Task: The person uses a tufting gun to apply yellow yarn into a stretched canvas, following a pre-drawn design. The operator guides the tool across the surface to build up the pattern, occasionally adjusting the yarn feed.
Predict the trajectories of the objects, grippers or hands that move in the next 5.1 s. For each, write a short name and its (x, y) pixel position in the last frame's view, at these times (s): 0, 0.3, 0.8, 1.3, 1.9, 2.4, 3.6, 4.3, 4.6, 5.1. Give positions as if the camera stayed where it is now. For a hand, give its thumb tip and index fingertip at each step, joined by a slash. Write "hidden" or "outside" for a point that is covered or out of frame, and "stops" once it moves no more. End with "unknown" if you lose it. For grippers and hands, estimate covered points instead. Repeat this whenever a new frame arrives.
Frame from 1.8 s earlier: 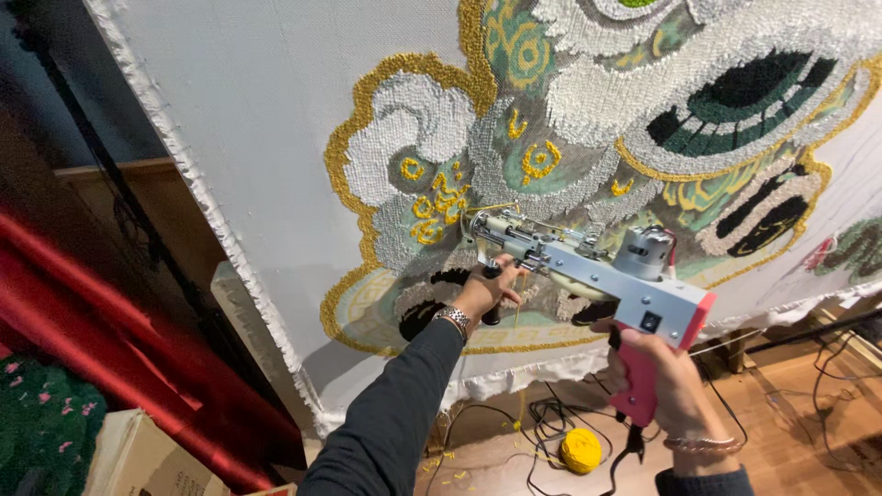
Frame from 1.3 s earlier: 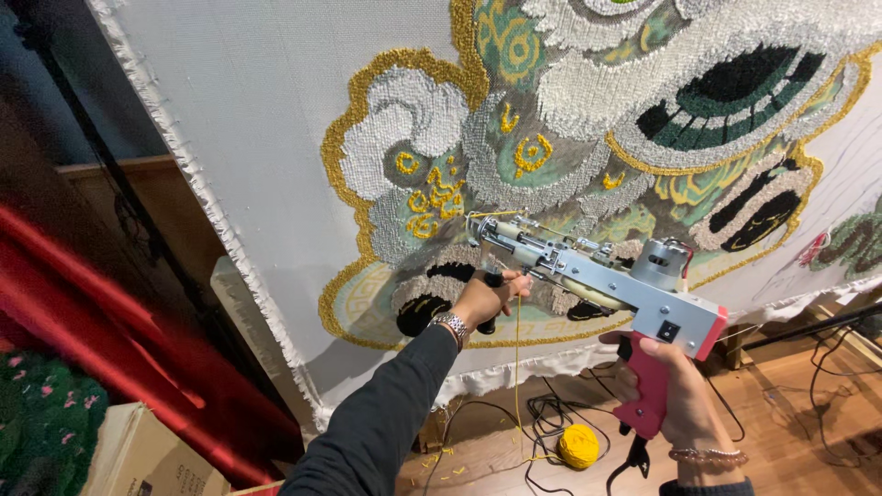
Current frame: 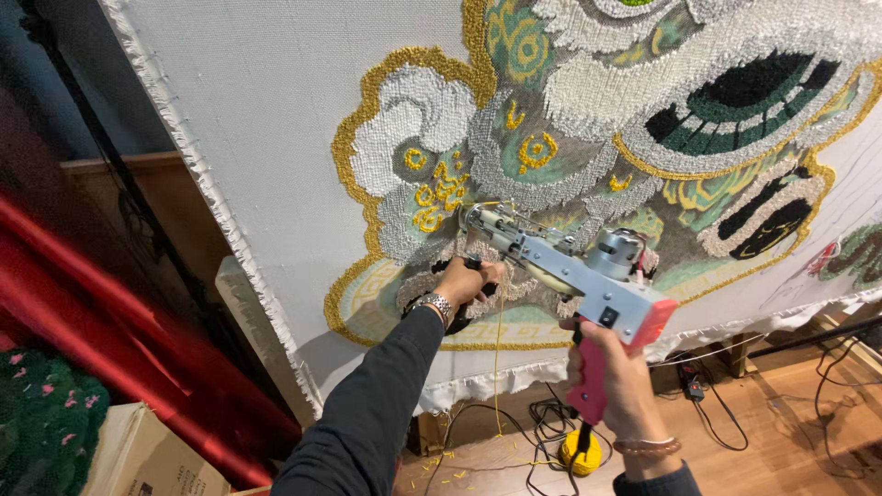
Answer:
pink and silver tufting gun: (584, 280) (572, 280) (573, 281) (583, 281) (627, 292) (610, 289) (577, 276) (610, 275) (636, 276) (630, 284)
left hand: (505, 267)/(494, 276) (488, 257)/(480, 272) (489, 256)/(478, 274) (498, 259)/(494, 261) (530, 287)/(532, 293) (518, 287)/(519, 293) (496, 253)/(491, 268) (525, 268)/(525, 262) (534, 278)/(537, 286) (529, 290)/(529, 295)
right hand: (589, 328)/(572, 330) (567, 325)/(552, 327) (572, 325)/(559, 334) (583, 331)/(563, 331) (658, 355)/(611, 349) (638, 349)/(600, 348) (581, 323)/(568, 328) (635, 330)/(603, 329) (674, 333)/(630, 334) (667, 341)/(623, 345)

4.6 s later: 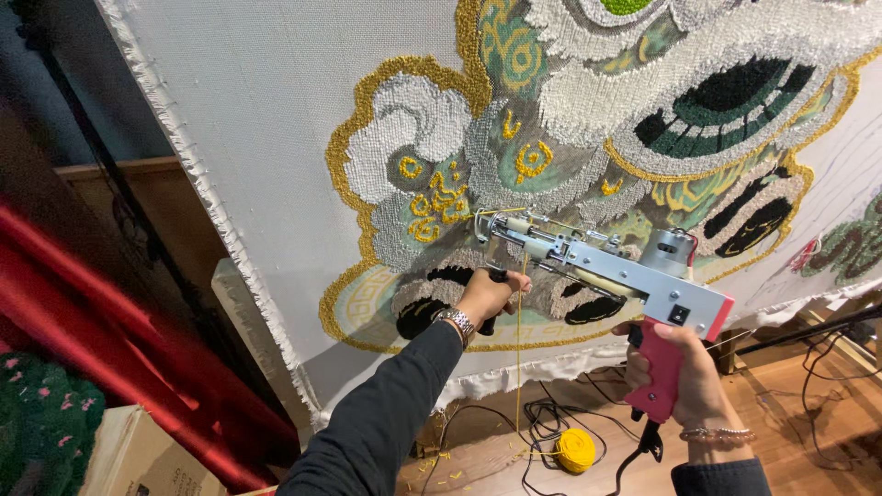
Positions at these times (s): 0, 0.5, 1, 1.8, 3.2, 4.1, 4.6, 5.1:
pink and silver tufting gun: (624, 273) (619, 281) (603, 273) (615, 277) (576, 276) (633, 295) (618, 294) (612, 292)
left hand: (526, 277)/(529, 285) (521, 289)/(521, 294) (510, 280)/(507, 284) (513, 288)/(515, 292) (485, 261)/(474, 275) (536, 281)/(538, 282) (528, 287)/(527, 295) (523, 291)/(520, 297)
right hand: (662, 327)/(620, 330) (656, 335)/(613, 341) (632, 324)/(617, 327) (648, 330)/(612, 335) (580, 323)/(569, 331) (667, 356)/(644, 369) (650, 353)/(602, 351) (644, 343)/(610, 338)

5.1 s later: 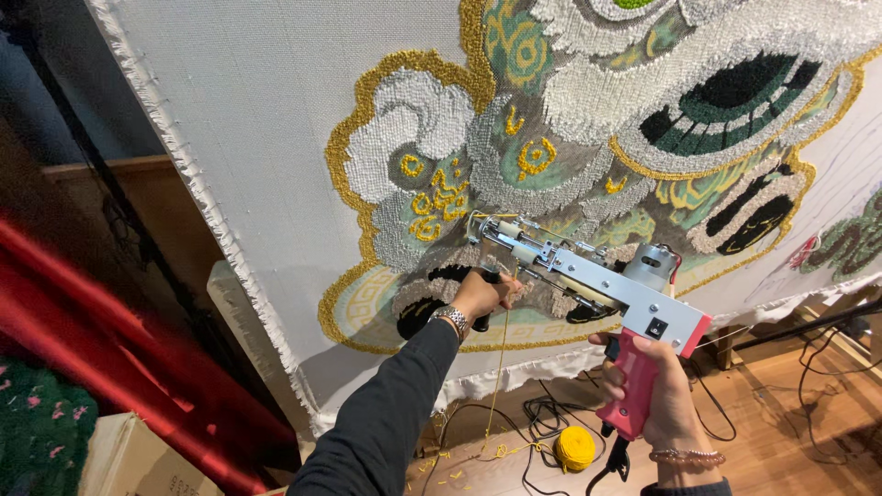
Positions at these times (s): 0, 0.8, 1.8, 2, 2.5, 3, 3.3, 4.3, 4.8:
pink and silver tufting gun: (609, 285) (571, 268) (572, 270) (567, 269) (564, 273) (565, 279) (611, 286) (612, 302) (606, 294)
left hand: (520, 285)/(517, 290) (485, 257)/(475, 272) (473, 253)/(467, 261) (472, 254)/(466, 266) (477, 251)/(466, 262) (498, 250)/(495, 250) (527, 269)/(533, 273) (515, 296)/(508, 303) (510, 288)/(509, 295)
right hand: (642, 336)/(608, 331) (580, 318)/(557, 318) (575, 314)/(560, 325) (569, 315)/(557, 323) (564, 321)/(554, 326) (569, 330)/(564, 323) (631, 348)/(598, 338) (640, 365)/(594, 360) (633, 351)/(589, 351)

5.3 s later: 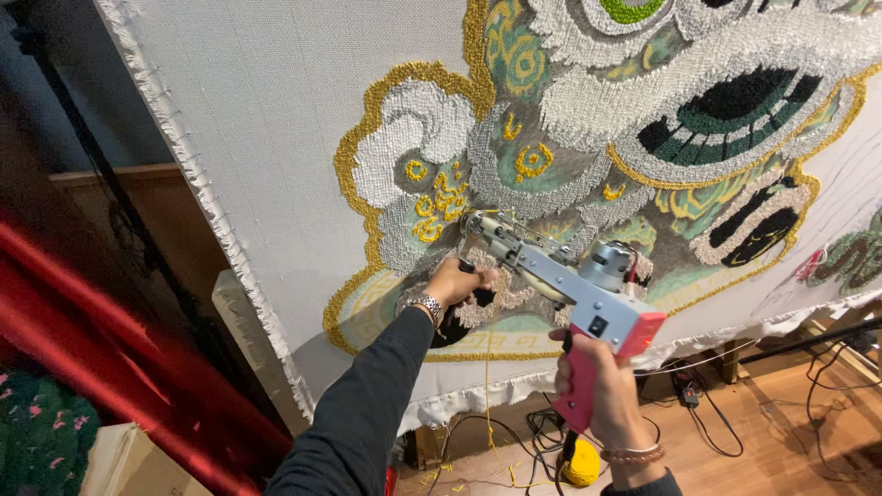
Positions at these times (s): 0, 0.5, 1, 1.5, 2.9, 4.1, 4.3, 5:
pink and silver tufting gun: (573, 285) (571, 283) (572, 282) (572, 282) (564, 271) (582, 270) (600, 273) (632, 299)
left hand: (496, 272)/(484, 278) (482, 264)/(472, 278) (482, 263)/(470, 274) (493, 261)/(475, 277) (484, 256)/(470, 260) (489, 254)/(476, 258) (517, 260)/(507, 250) (544, 280)/(542, 276)
right hand: (580, 338)/(557, 337) (576, 333)/(556, 340) (578, 332)/(558, 336) (576, 332)/(564, 335) (579, 330)/(586, 297) (592, 323)/(574, 326) (620, 333)/(585, 327) (666, 366)/(620, 353)

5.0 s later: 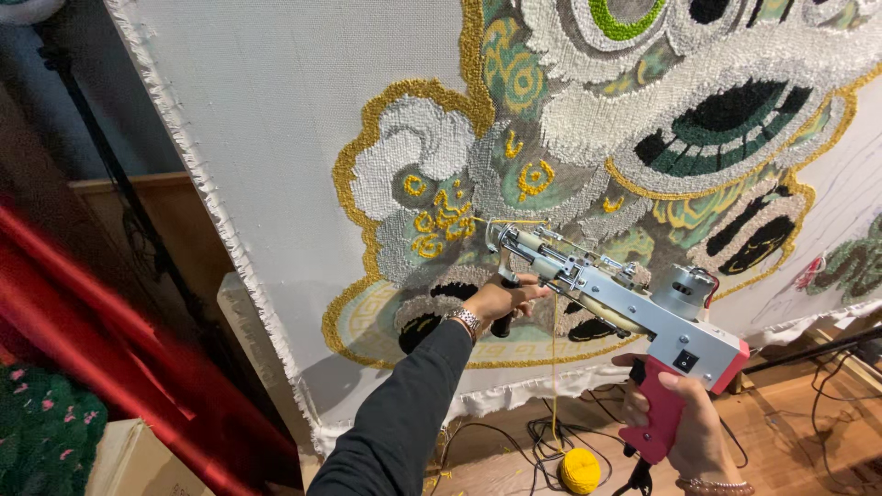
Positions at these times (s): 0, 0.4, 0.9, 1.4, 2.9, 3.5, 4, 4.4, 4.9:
pink and silver tufting gun: (635, 309) (635, 312) (622, 309) (618, 305) (576, 278) (625, 281) (671, 284) (674, 300) (630, 307)
left hand: (547, 289)/(546, 285) (545, 289)/(545, 290) (529, 299)/(530, 306) (524, 307)/(513, 310) (493, 260)/(480, 271) (541, 270)/(542, 270) (558, 272)/(541, 270) (559, 301)/(562, 308) (531, 338)/(534, 342)
right hand: (668, 376)/(623, 363) (666, 385)/(619, 366) (653, 380)/(607, 365) (648, 374)/(601, 362) (581, 332)/(568, 334) (657, 347)/(619, 334) (720, 350)/(664, 339) (731, 363)/(667, 352) (690, 349)/(638, 347)

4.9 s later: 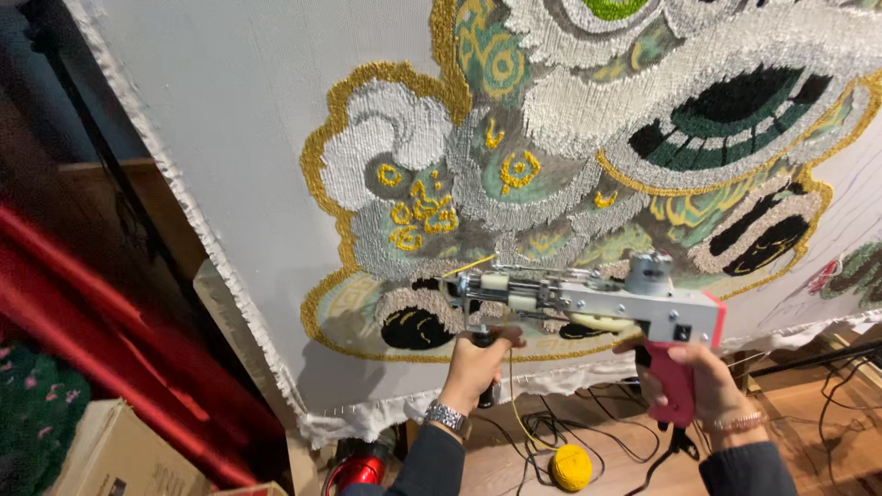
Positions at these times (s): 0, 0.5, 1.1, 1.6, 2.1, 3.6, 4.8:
pink and silver tufting gun: (617, 307) (603, 277) (563, 235) (486, 291) (497, 305) (562, 311) (611, 343)
ball of yellow yarn: (571, 467) (571, 467) (571, 467) (581, 475) outside outside outside
left hand: (513, 335)/(518, 339) (505, 314)/(516, 320) (471, 293)/(484, 294) (425, 348)/(435, 349) (431, 358)/(442, 359) (475, 356)/(483, 353) (511, 378)/(508, 387)
right hand: (676, 354)/(624, 349) (734, 302)/(624, 306) (653, 396)/(666, 387) outside (794, 150)/(803, 163) (615, 327)/(601, 349) (667, 373)/(636, 389)

